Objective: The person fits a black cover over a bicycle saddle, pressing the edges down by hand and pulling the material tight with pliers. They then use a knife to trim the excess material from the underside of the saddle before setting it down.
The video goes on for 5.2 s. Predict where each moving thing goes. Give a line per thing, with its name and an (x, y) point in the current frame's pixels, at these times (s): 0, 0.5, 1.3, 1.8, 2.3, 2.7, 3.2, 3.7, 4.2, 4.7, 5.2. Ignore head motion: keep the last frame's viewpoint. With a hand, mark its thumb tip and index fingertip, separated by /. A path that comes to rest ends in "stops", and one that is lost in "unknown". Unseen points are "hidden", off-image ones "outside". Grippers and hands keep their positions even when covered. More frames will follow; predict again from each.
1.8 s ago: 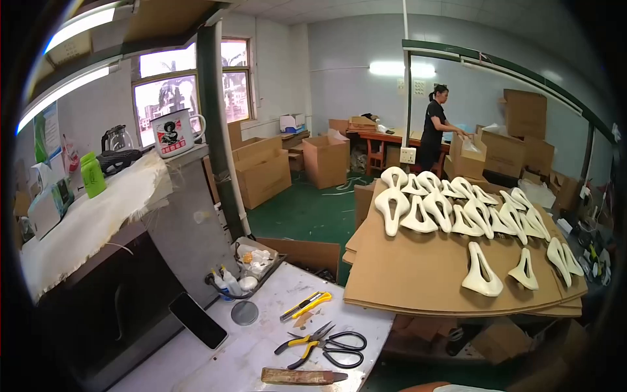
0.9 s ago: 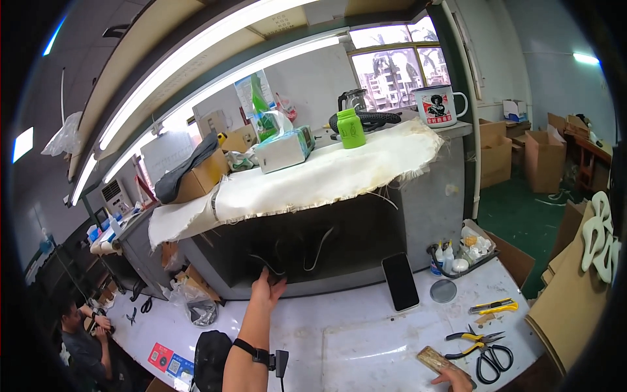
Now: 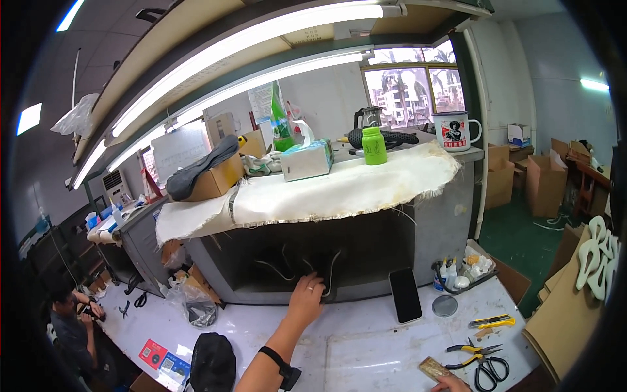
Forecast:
black bicycle saddle with loose cover: (321, 263) (365, 352) outside outside outside outside outside outside outside outside outside
left hand: (327, 300)/(324, 285) (336, 314)/(330, 305) outside outside outside outside outside/(365, 388) outside/(391, 391) outside/(389, 389) outside/(390, 387) outside
right hand: outside/(441, 376) (441, 388)/(448, 372) outside outside outside outside outside unknown

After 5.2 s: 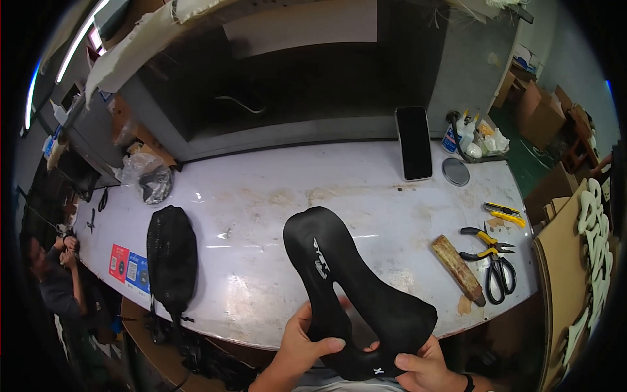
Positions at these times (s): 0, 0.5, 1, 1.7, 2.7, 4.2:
left hand: (343, 337)/(331, 299) (329, 325)/(362, 327) (347, 336)/(351, 324) (363, 321)/(359, 315) (365, 333)/(359, 327) (371, 329)/(356, 314)
right hand: (396, 356)/(383, 327) (407, 347)/(387, 324) (390, 347)/(405, 335) (397, 317)/(414, 326) (398, 327)/(405, 324) (413, 315)/(431, 321)

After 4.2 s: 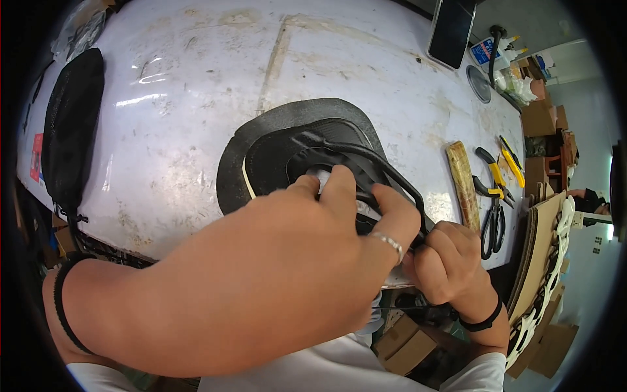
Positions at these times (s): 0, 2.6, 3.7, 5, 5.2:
black bicycle saddle with loose cover: (323, 171) (352, 186) (337, 193) (331, 215) (329, 218)
left hand: (353, 262)/(331, 229) (388, 291)/(394, 269) (319, 267)/(329, 245) (317, 292)/(356, 269) (312, 289)/(347, 268)
right hand: (402, 245)/(430, 264) (422, 267)/(435, 250) (363, 271)/(375, 249) (320, 304)/(333, 278) (319, 294)/(332, 273)

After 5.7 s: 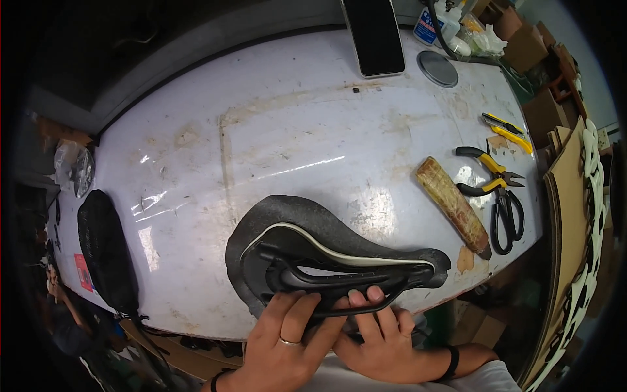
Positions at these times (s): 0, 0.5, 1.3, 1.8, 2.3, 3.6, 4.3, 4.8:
black bicycle saddle with loose cover: (328, 263) (325, 265) (329, 260) (331, 268) (343, 266) (342, 261) (346, 264) (348, 265)
left hand: (326, 338)/(341, 310) (325, 323)/(342, 298) (313, 293)/(305, 270) (319, 295)/(315, 279) (326, 302)/(323, 290) (326, 317)/(344, 300) (349, 326)/(355, 307) (363, 324)/(374, 307)
right hand: (336, 330)/(343, 310) (375, 385)/(373, 381) (353, 294)/(366, 291) (380, 297)/(400, 297) (367, 297)/(388, 299) (381, 302)/(388, 295) (384, 298)/(395, 297) (393, 297)/(398, 294)

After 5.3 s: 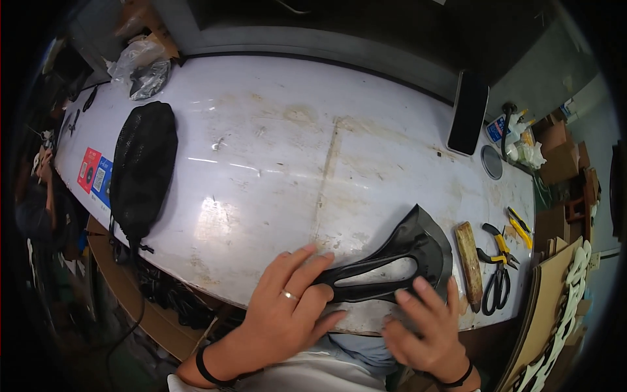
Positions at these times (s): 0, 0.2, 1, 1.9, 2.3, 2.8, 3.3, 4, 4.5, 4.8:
black bicycle saddle with loose cover: (382, 269) (386, 274) (385, 272) (391, 277) (377, 280) (373, 279) (377, 278) (375, 268) (382, 278) (382, 281)
yellow and black pliers: (502, 252) (502, 252) (502, 252) (538, 299) (412, 285) (409, 286) (418, 283) (409, 288) (424, 284) (422, 291)
left hand: (341, 311)/(327, 301) (338, 309)/(325, 302) (324, 319)/(336, 310) (329, 324)/(347, 310) (331, 318)/(345, 312) (332, 316)/(345, 310) (321, 314)/(344, 309) (335, 310)/(345, 301) (337, 315)/(347, 306) (335, 316)/(346, 307)
right hand: (388, 331)/(392, 323) (379, 329)/(373, 322) (400, 326)/(392, 308) (560, 316)/(568, 278) (490, 250)/(456, 208) (497, 243)/(456, 199) (495, 226)/(469, 220) (501, 263)/(476, 244) (513, 265)/(483, 216) (512, 269)/(482, 217)

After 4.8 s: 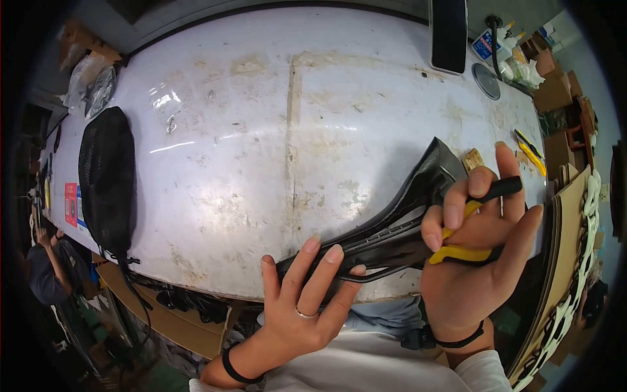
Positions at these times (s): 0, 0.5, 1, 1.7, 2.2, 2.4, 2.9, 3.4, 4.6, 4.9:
black bicycle saddle with loose cover: (387, 235) (382, 222) (384, 222) (386, 226) (394, 221) (407, 219) (400, 202) (411, 215) (360, 246) (362, 248)
yellow and black pliers: (436, 245) (445, 220) (435, 248) (466, 321) (499, 316) (511, 278) (521, 208) stops
left hand: (340, 287)/(350, 275) (334, 292)/(352, 269) (365, 294)/(360, 262) (371, 299)/(356, 275) (398, 284)/(406, 261) (385, 274)/(416, 242) (383, 280)/(361, 197) (384, 297)/(339, 215) (384, 276)/(365, 283) (389, 283)/(368, 284)
right hand: (545, 205)/(495, 140) (517, 153)/(496, 155) (543, 215)/(512, 188) (498, 369)/(499, 341) (514, 358)/(524, 312) (498, 242)/(516, 205) (471, 279)/(498, 241) (390, 282)/(448, 197) (389, 300)/(384, 210) (387, 289)/(391, 215)

